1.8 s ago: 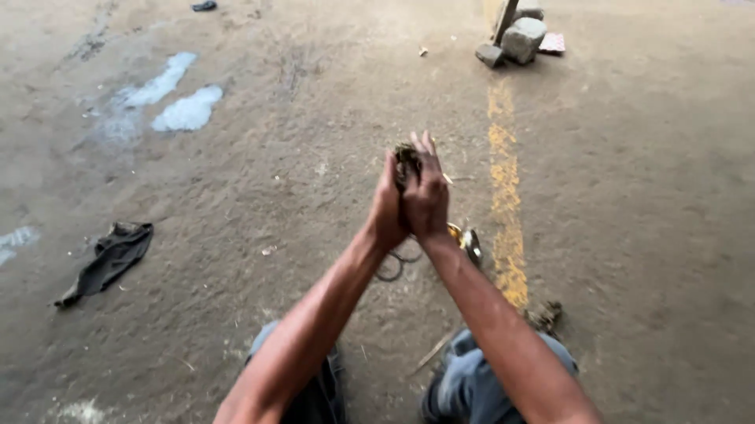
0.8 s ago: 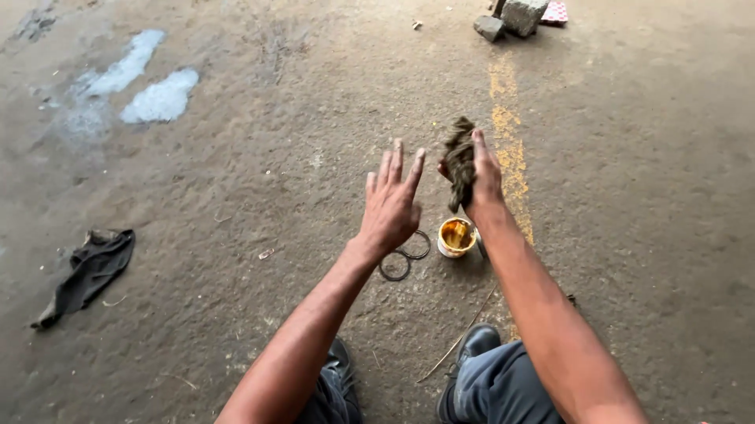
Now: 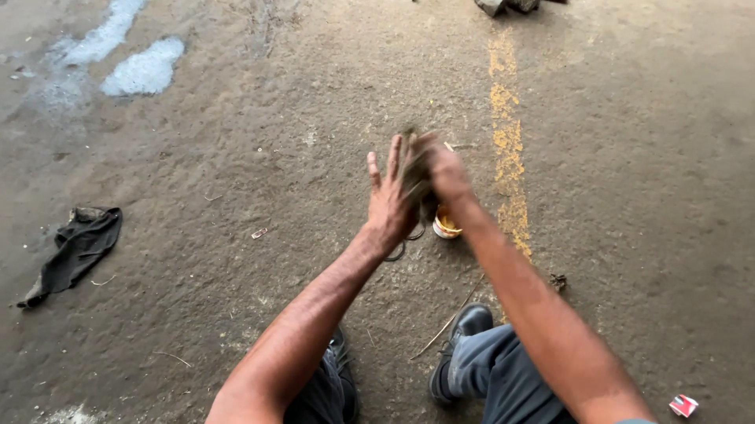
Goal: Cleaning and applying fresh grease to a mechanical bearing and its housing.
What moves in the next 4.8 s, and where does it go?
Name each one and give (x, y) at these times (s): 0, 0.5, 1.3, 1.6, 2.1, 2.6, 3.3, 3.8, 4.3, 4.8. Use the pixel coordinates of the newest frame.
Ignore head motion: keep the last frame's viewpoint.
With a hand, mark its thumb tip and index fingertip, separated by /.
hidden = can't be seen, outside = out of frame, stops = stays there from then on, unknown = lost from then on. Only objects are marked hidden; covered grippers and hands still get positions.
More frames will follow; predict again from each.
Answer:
dirty wad of cotton waste rag: (416, 174) (435, 182) (400, 181) (418, 179) (398, 196) (391, 185) (453, 159) (409, 163) (445, 153) (396, 152)
left hand: (401, 197)/(411, 186) (449, 226)/(448, 193) (436, 214)/(438, 185) (441, 209)/(440, 185) (440, 209)/(440, 186) (439, 214)/(439, 203) (429, 212)/(436, 194) (381, 132)/(386, 141) (410, 155)/(446, 151) (377, 138)/(379, 128)
right hand: (434, 147)/(414, 149) (442, 150)/(436, 147) (401, 173)/(402, 151) (422, 157)/(416, 167) (395, 182)/(395, 153) (398, 162)/(397, 174) (462, 130)/(450, 133) (424, 152)/(408, 144) (460, 135)/(452, 127) (417, 142)/(377, 145)

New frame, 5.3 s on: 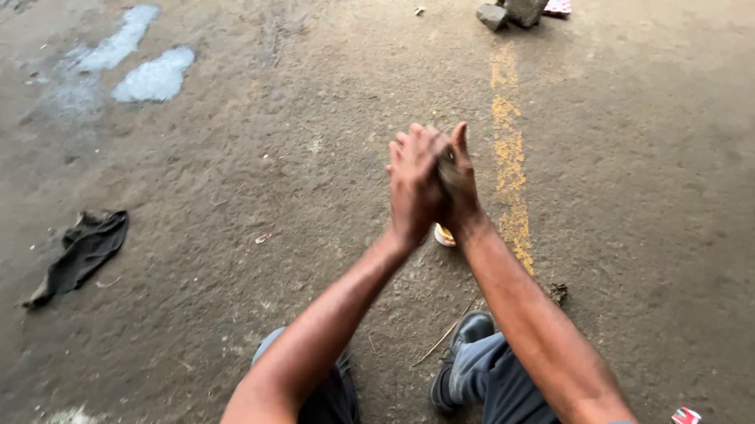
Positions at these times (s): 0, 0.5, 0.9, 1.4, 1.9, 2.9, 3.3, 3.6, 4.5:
dirty wad of cotton waste rag: (446, 171) (422, 149) (374, 141) (438, 165) (405, 136) (369, 147) (406, 166) (368, 180) (472, 134)
left hand: (440, 155)/(444, 135) (422, 135)/(392, 116) (369, 129)/(385, 127) (435, 177)/(435, 170) (415, 138)/(412, 130) (355, 132)/(361, 107) (399, 133)/(433, 146) (358, 122)/(393, 118) (418, 146)/(408, 123)
right hand: (471, 127)/(414, 132) (404, 169)/(396, 134) (393, 178)/(385, 150) (457, 116)/(443, 136) (474, 119)/(428, 101) (406, 162)/(383, 153) (417, 159)/(404, 149) (374, 182)/(373, 151) (497, 120)/(475, 106)

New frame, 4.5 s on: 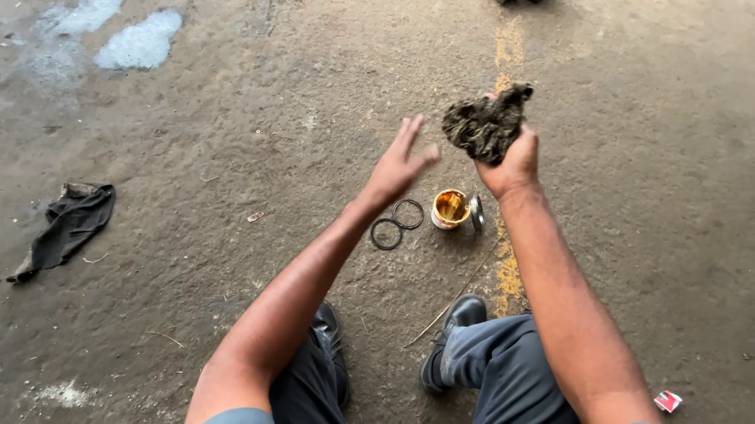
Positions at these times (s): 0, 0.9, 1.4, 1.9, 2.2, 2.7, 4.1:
dirty wad of cotton waste rag: (485, 125) (383, 180) (421, 141) (425, 134) (392, 181) (449, 146) (442, 189)
left hand: (429, 136)/(418, 111) (423, 195)/(422, 175) (411, 192)/(407, 157) (396, 181)/(397, 147) (408, 186)/(385, 140) (451, 156)/(445, 126) (438, 194)/(443, 178)
right hand: (512, 111)/(490, 95) (394, 178)/(391, 150) (420, 146)/(417, 135) (427, 139)/(420, 134) (406, 184)/(399, 177) (468, 128)/(427, 129) outside

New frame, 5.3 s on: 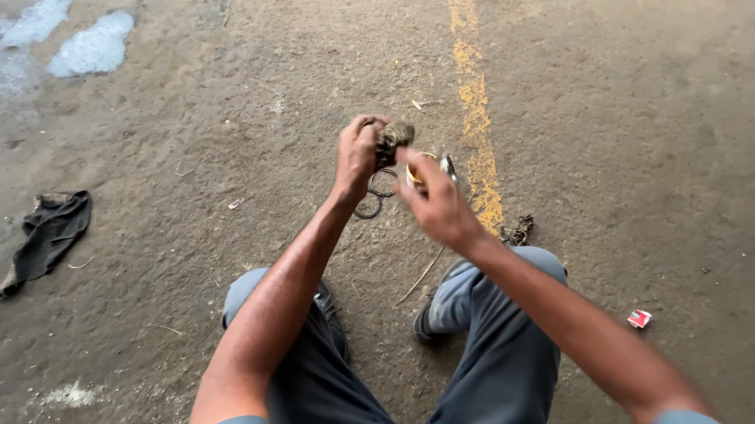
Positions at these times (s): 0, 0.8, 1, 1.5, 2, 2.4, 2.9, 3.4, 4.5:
dirty wad of cotton waste rag: (393, 143) (434, 112) (437, 105) (440, 192) (450, 219) stops
long greasy olive-brown rag: (517, 231) (517, 231) (517, 231) (517, 231) (519, 251) (475, 184) (454, 149) (438, 119) (417, 90)
black rubber seal ring: (383, 183) (383, 183) (383, 183) (383, 183) (383, 183) (398, 137) (428, 87) (421, 60) outside
left hand: (374, 127)/(386, 118) (395, 129)/(400, 123) (411, 120)/(408, 106) (429, 189)/(436, 185) (390, 207)/(392, 206) (392, 201)/(392, 200) (393, 139)/(386, 142) (377, 109)/(369, 106) (388, 118)/(399, 93)
right hand: (396, 182)/(397, 152) (445, 84)/(420, 99) (445, 82)/(416, 92) (516, 164)/(512, 172) (517, 253)/(520, 252) (488, 190)/(486, 193) (467, 159)/(468, 162) (449, 107)/(451, 103) (438, 85)/(432, 83)

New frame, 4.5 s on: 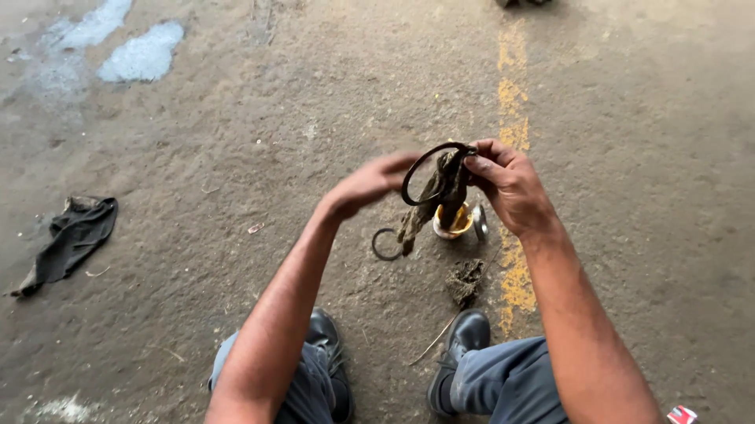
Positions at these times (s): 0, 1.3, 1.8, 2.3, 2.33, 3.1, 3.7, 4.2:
long greasy olive-brown rag: (441, 192) (438, 186) (426, 191) (430, 186) (430, 186) (420, 167) (439, 171) (401, 183)
black rubber seal ring: (436, 173) (432, 200) (434, 198) (438, 196) (438, 196) (391, 138) (459, 139) (420, 135)
left hand: (410, 182)/(425, 154) (435, 164)/(431, 159) (427, 158)/(424, 156) (422, 152)/(431, 164) (420, 151)/(427, 164) (379, 125)/(394, 125) (418, 138)/(427, 128) (384, 123)/(389, 130)
right hand: (470, 160)/(463, 155) (454, 169)/(449, 166) (457, 164)/(455, 168) (464, 156)/(456, 157) (466, 156)/(457, 157) (488, 151)/(480, 140) (470, 163)/(456, 162) (452, 195)/(446, 197)

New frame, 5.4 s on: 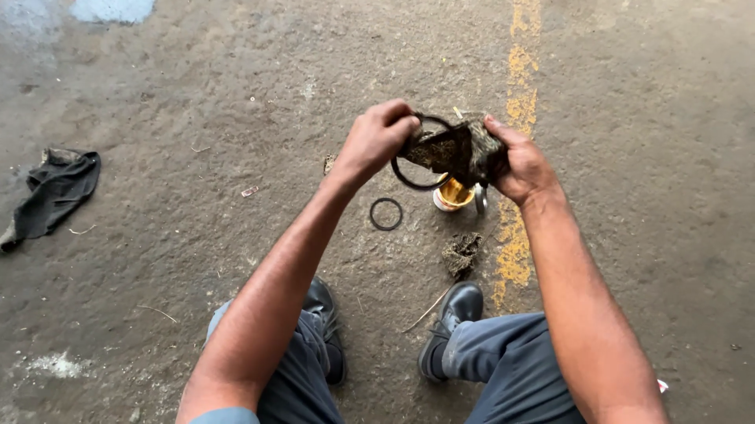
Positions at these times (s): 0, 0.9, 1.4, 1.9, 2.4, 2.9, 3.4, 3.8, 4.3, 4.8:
long greasy olive-brown rag: (457, 151) (436, 157) (424, 148) (429, 153) (424, 156) (441, 146) (433, 144) (420, 140) (423, 176) (430, 155)
black rubber seal ring: (423, 152) (415, 156) (419, 130) (414, 150) (435, 149) (443, 137) (436, 132) (421, 118) (419, 179) (433, 129)
left hand: (415, 120)/(411, 125) (421, 117)/(413, 123) (395, 94)/(400, 108) (421, 125)/(423, 118) (432, 111)/(430, 117) (432, 97)/(435, 109) (415, 95)/(423, 109) (383, 91)/(396, 104) (442, 137)/(434, 146) (420, 86)/(422, 103)
right hand: (490, 118)/(476, 122) (450, 141)/(452, 146) (451, 131)/(447, 137) (438, 142)/(448, 135) (453, 123)/(454, 116) (469, 113)/(465, 121) (469, 109)/(460, 130) (463, 122)/(447, 139) (457, 140)/(446, 161) (463, 125)/(453, 147)

